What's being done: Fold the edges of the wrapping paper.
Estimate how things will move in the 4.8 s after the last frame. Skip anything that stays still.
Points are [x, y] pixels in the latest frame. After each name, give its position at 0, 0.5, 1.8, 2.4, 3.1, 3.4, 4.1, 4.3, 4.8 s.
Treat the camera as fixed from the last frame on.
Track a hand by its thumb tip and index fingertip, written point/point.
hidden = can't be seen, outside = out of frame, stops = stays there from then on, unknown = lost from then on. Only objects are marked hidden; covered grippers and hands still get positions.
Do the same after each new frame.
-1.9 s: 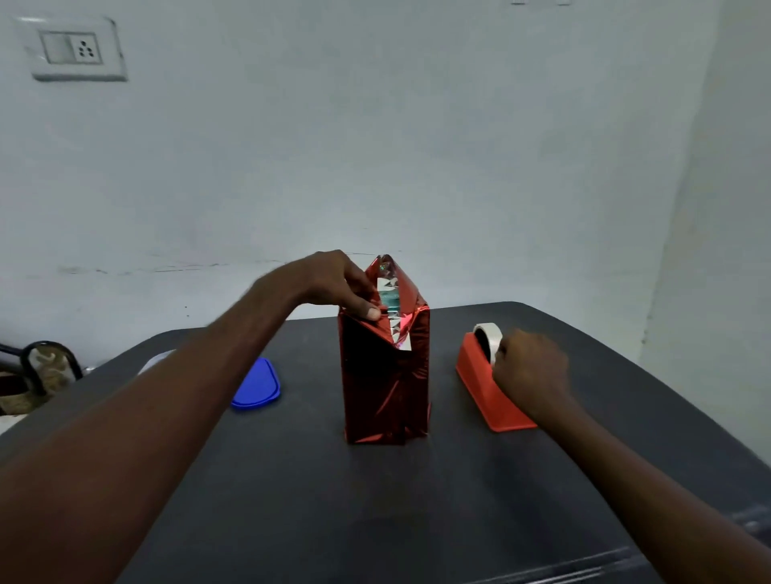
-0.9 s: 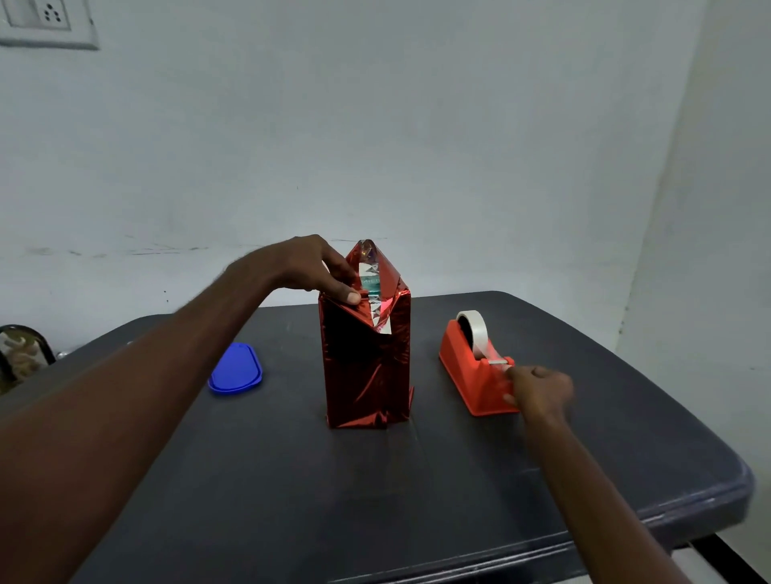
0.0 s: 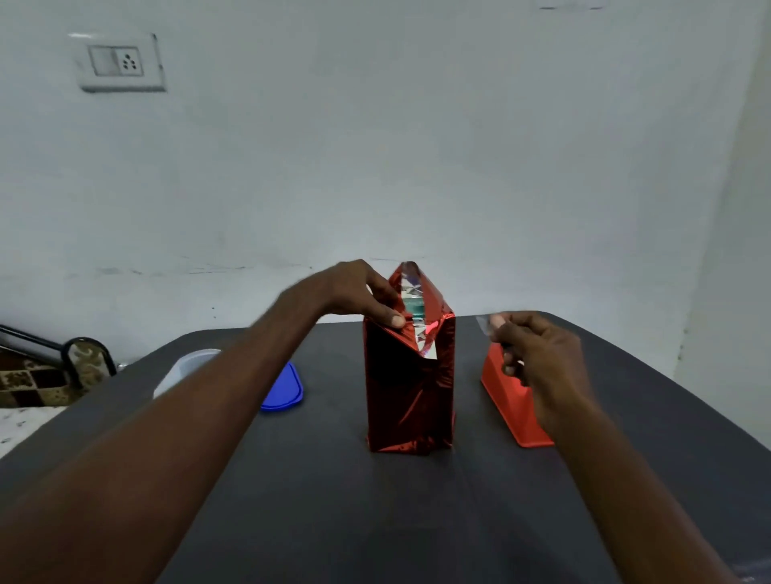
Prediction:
piece of clear tape: [488, 324] [397, 282] hidden hidden hidden hidden hidden hidden hidden
left hand: [402, 321]/[403, 300] [395, 317]/[388, 301] [394, 316]/[394, 295] [392, 317]/[388, 298] [383, 277]/[363, 272] [371, 294]/[360, 283] [366, 278]/[373, 251] [370, 304]/[385, 271] [381, 297]/[381, 268]
right hand: [494, 327]/[492, 327] [396, 282]/[398, 284] [390, 296]/[408, 307] [394, 293]/[405, 305] [400, 279]/[399, 295] [419, 249]/[428, 253] [400, 329]/[394, 306] [423, 325]/[410, 306] [436, 319]/[424, 312]

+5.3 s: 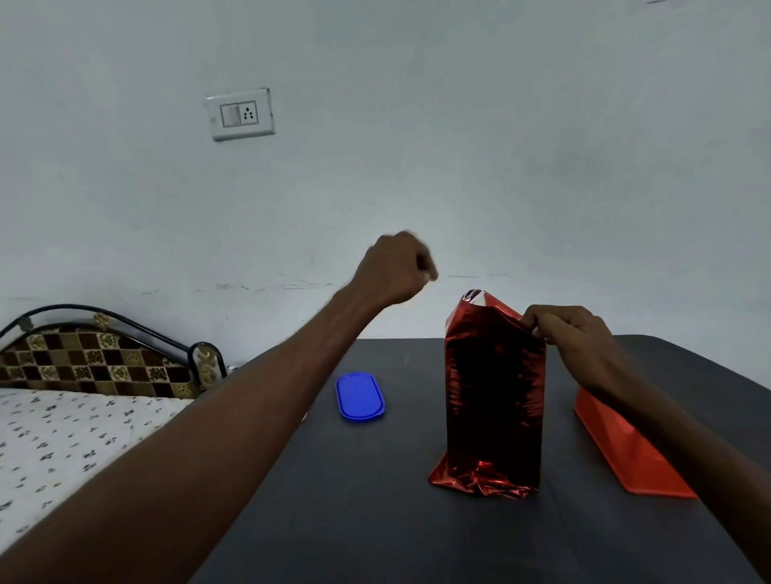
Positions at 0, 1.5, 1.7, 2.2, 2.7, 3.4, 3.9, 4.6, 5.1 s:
box wrapped in red foil paper: [494, 397] [494, 398] [493, 399] [495, 401] [492, 397] [495, 401] [478, 401] [492, 404] [493, 406]
left hand: [423, 278]/[434, 281] [485, 338]/[487, 320] [491, 347]/[492, 320] [489, 347]/[488, 321] [485, 322]/[486, 299] [495, 348]/[501, 321] [476, 340]/[481, 316] [489, 342]/[496, 316] [490, 343]/[497, 317]
right hand: [539, 323]/[544, 343] [513, 338]/[512, 345] [522, 343]/[512, 345] [523, 331]/[509, 333] [516, 338]/[485, 324] [518, 341]/[485, 324] [589, 373]/[604, 396] [666, 414]/[671, 419] [652, 403]/[657, 411]

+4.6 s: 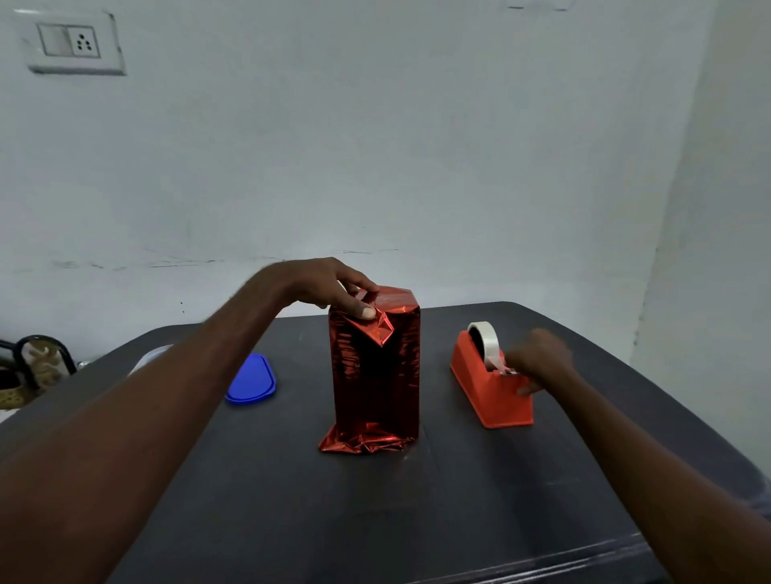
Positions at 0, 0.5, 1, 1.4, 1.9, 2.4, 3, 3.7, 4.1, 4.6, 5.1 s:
piece of clear tape: hidden hidden [512, 383] [514, 386] [507, 402] [463, 329] [372, 291] hidden hidden hidden hidden
right hand: [513, 364]/[517, 367] [504, 356]/[508, 362] [514, 372]/[519, 393] [520, 381]/[519, 397] [512, 398]/[505, 409] [463, 323]/[466, 336] [368, 293]/[390, 298] [371, 291]/[382, 305] [374, 287]/[380, 304] [374, 284]/[381, 306] [390, 293]/[388, 306]

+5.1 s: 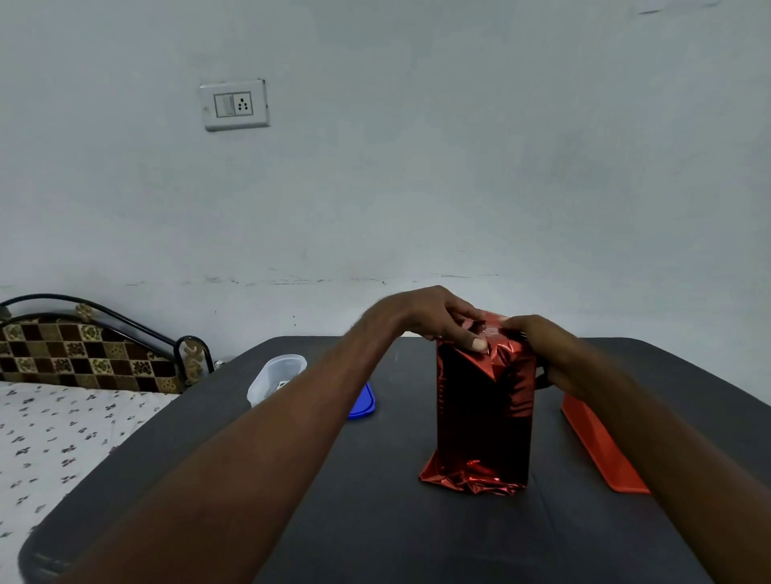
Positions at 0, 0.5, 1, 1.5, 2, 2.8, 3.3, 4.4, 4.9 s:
box wrapped in red foil paper: [484, 403] [486, 396] [495, 409] [509, 405] [504, 392] stops
left hand: [485, 343]/[488, 316] [467, 314]/[453, 314] [447, 314]/[441, 317] [444, 312]/[481, 284] [500, 294]/[500, 294] [499, 301]/[501, 294] [504, 309]/[526, 308] [521, 299]/[517, 295] [521, 301]/[520, 292]
right hand: [501, 323]/[498, 336] [505, 312]/[500, 325] [472, 327]/[477, 328] [518, 361]/[522, 347] [541, 354]/[538, 345] [530, 336]/[537, 344] [532, 328]/[540, 343] [545, 322]/[551, 348] [539, 317]/[543, 346]

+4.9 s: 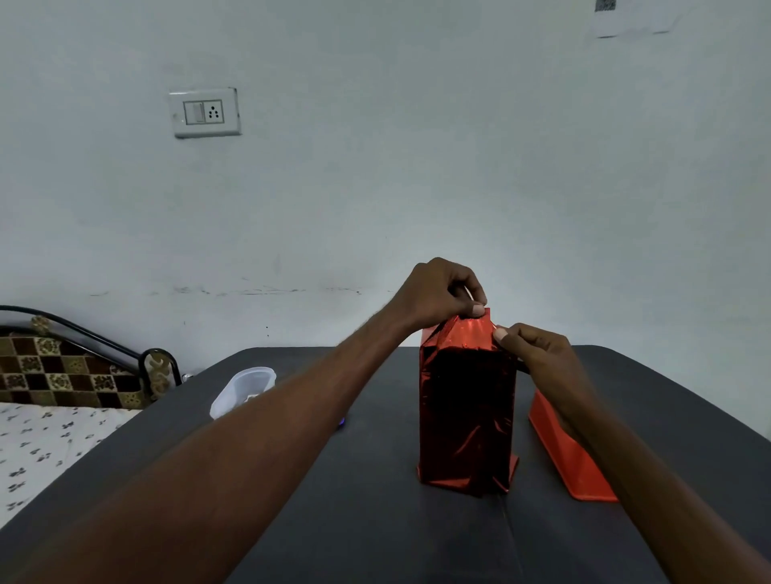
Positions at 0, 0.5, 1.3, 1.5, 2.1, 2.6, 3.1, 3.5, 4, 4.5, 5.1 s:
left hand: [479, 313]/[478, 304] [478, 311]/[491, 308] [472, 313]/[474, 313] [475, 319]/[474, 318] [473, 327]/[469, 326] [458, 303]/[438, 315] [451, 329]/[428, 326] [452, 336]/[430, 330] [443, 301]/[457, 303] [485, 360]/[477, 320] [482, 358]/[471, 316]
right hand: [496, 328]/[499, 357] [510, 327]/[495, 351] [489, 325]/[485, 346] [490, 331]/[487, 342] [499, 337]/[484, 333] [502, 335]/[483, 333] [501, 336]/[482, 334] [501, 336]/[481, 335] [504, 335]/[480, 332] [512, 336]/[484, 328] [580, 413]/[585, 404]

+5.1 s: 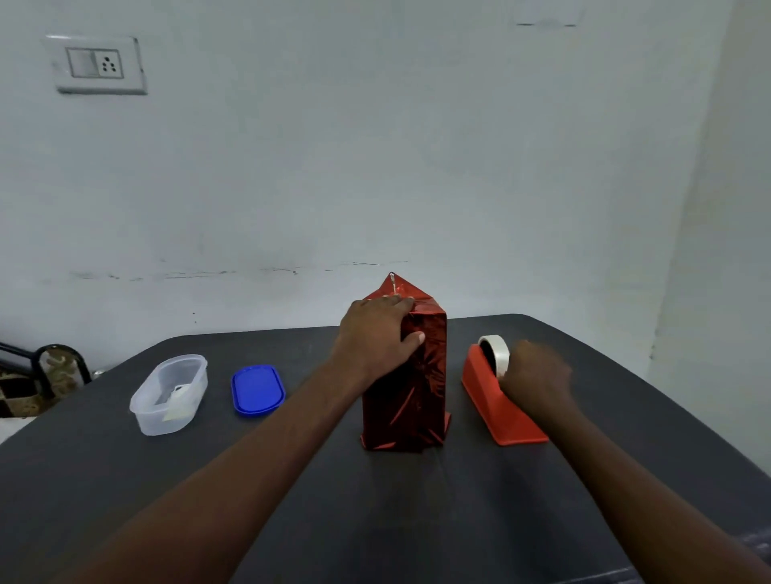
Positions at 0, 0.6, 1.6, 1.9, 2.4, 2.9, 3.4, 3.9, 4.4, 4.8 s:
piece of clear tape: hidden hidden [531, 406] [537, 404] [462, 299] [418, 291] [417, 302] hidden hidden hidden
right hand: [510, 372]/[514, 364] [521, 376]/[527, 374] [527, 410]/[527, 414] [529, 410]/[530, 413] [466, 296]/[468, 308] [422, 297]/[435, 302] [417, 297]/[452, 304] [414, 301]/[424, 314] [413, 301]/[418, 313] [423, 303]/[417, 317]

